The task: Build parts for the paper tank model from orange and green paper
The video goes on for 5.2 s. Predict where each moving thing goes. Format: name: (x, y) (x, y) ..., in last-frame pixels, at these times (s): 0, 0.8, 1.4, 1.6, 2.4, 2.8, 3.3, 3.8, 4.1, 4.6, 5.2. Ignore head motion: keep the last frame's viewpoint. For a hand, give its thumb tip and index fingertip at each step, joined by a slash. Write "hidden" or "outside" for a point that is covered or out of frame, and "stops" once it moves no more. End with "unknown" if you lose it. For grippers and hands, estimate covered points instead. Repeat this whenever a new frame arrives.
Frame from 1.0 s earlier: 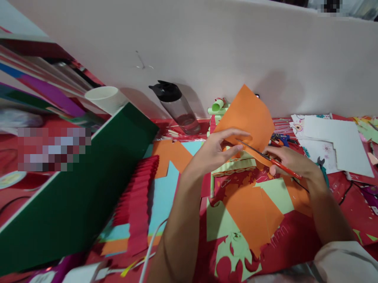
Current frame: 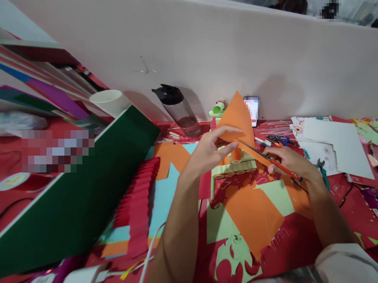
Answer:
orange paper sheet: (237, 121) (250, 124) (242, 127) (241, 127) (253, 130) (247, 131) (251, 134) (251, 135) (252, 137) (249, 144) (250, 147)
left hand: (242, 143)/(243, 134) (248, 145)/(250, 135) (244, 143)/(245, 134) (244, 143)/(244, 134) (245, 148)/(249, 137) (244, 148)/(248, 138) (248, 154)/(253, 144) (249, 154)/(254, 144) (252, 155)/(254, 144) (245, 152)/(249, 144) (248, 157)/(252, 146)

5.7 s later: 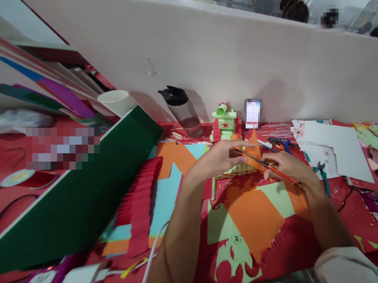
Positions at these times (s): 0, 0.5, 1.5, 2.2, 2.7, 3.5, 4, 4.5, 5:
orange paper sheet: (253, 151) (246, 154) (276, 165) (270, 172) (251, 172) (251, 154) stops
red-handled scissors: (267, 166) (299, 172) hidden hidden (283, 182) stops
thin orange paper strip: (253, 164) (239, 172) (248, 185) (244, 188) stops
left hand: (251, 159)/(255, 148) (233, 156)/(238, 153) (238, 170)/(239, 171) (233, 161)/(231, 158) (243, 145)/(249, 138) (250, 141)/(245, 135) (251, 140)/(246, 134) (251, 139)/(246, 131) (253, 141)/(250, 135)
right hand: (259, 175)/(266, 171) (298, 182)/(292, 171) (280, 159)/(278, 157) (272, 164)/(268, 161) (259, 148)/(250, 141) (259, 141)/(256, 132) (261, 142)/(257, 139) (259, 143)/(255, 132) (261, 140)/(255, 140)

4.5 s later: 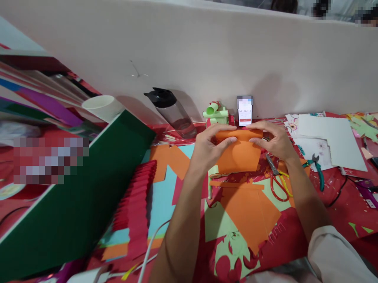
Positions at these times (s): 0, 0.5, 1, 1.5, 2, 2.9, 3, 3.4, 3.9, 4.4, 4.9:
orange paper sheet: (239, 150) (240, 151) (242, 147) (241, 151) (242, 148) (244, 151) (244, 151) (244, 150) (242, 146) (243, 142) (240, 136)
right hand: (249, 140)/(244, 128) (252, 136)/(244, 137) (250, 136)/(246, 129) (251, 139)/(246, 129) (252, 137)/(246, 127) (243, 138)/(248, 126) (244, 138)/(249, 127) (243, 139)/(245, 131) (246, 136)/(246, 129) stops

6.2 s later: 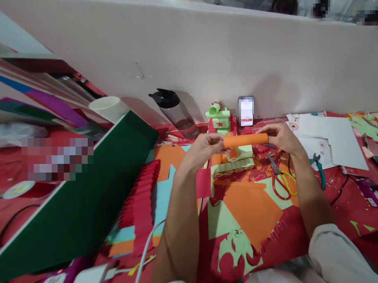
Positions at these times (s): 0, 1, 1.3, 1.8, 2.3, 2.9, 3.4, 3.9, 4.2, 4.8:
orange paper sheet: (246, 140) (244, 138) (245, 137) (237, 141) (236, 142) (237, 139) (239, 138) (241, 129) (236, 133) (233, 173)
left hand: (234, 145)/(232, 143) (232, 141)/(231, 138) (232, 138)/(230, 137) (221, 137)/(222, 137) (218, 140)/(221, 138) (219, 139)/(222, 138) (219, 135)/(221, 133) (220, 126)/(215, 118) (223, 128)/(216, 118) (228, 152)/(228, 133)
right hand: (259, 139)/(255, 135) (260, 139)/(257, 136) (259, 137)/(256, 133) (251, 143)/(247, 142) (251, 144)/(246, 143) (252, 139)/(250, 138) (259, 133)/(253, 133) (263, 131)/(253, 132) (256, 138)/(245, 138) (252, 138)/(244, 137)

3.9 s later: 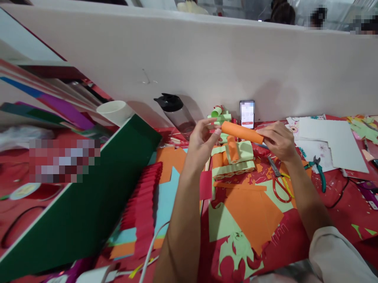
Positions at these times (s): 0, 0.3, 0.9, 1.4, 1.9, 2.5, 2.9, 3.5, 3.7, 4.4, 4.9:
orange paper sheet: (242, 132) (237, 136) (234, 175) (231, 198) (230, 203) (225, 198) (237, 164) (250, 139) (250, 138) (246, 137) (247, 136)
left hand: (221, 130)/(217, 122) (224, 131)/(218, 121) (229, 154)/(229, 136) (236, 171)/(246, 145) (239, 176)/(253, 146) (238, 172)/(251, 143) (234, 150)/(243, 130) (234, 143)/(231, 141) (233, 141)/(231, 142) (232, 138)/(231, 139) (230, 138)/(228, 129)
right hand: (263, 134)/(254, 135) (256, 141)/(246, 141) (252, 141)/(244, 140) (242, 164)/(236, 161) (244, 173)/(238, 173) (242, 167)/(239, 168) (257, 148)/(255, 150) (268, 137)/(265, 137) (266, 135)/(265, 136) (262, 133)/(261, 129) (263, 132)/(262, 126)

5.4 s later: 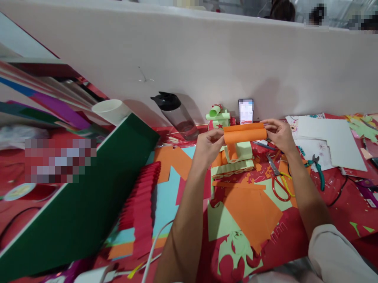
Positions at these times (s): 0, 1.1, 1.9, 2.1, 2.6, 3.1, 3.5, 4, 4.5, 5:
orange paper sheet: (245, 133) (241, 132) (241, 134) (241, 135) (237, 133) (236, 133) (234, 133) (235, 133) (243, 137) (243, 137)
blue hot glue gun: (280, 141) (280, 141) (280, 141) (280, 141) (280, 141) (280, 141) (284, 135) (286, 125) (299, 107) (291, 115)
left hand: (231, 137)/(229, 138) (226, 138)/(226, 139) (224, 141)/(225, 142) (224, 141)/(225, 144) (221, 142)/(221, 143) (221, 143)/(220, 144) (218, 142)/(218, 142) (220, 142)/(219, 143) (227, 144)/(227, 145) (229, 144)/(227, 145)
right hand: (261, 131)/(259, 124) (258, 131)/(256, 124) (256, 133)/(255, 126) (256, 135)/(255, 127) (268, 131)/(266, 124) (278, 148)/(287, 151) (281, 142)/(288, 146) (284, 135)/(286, 137) (289, 124)/(290, 116) (282, 131)/(280, 127)

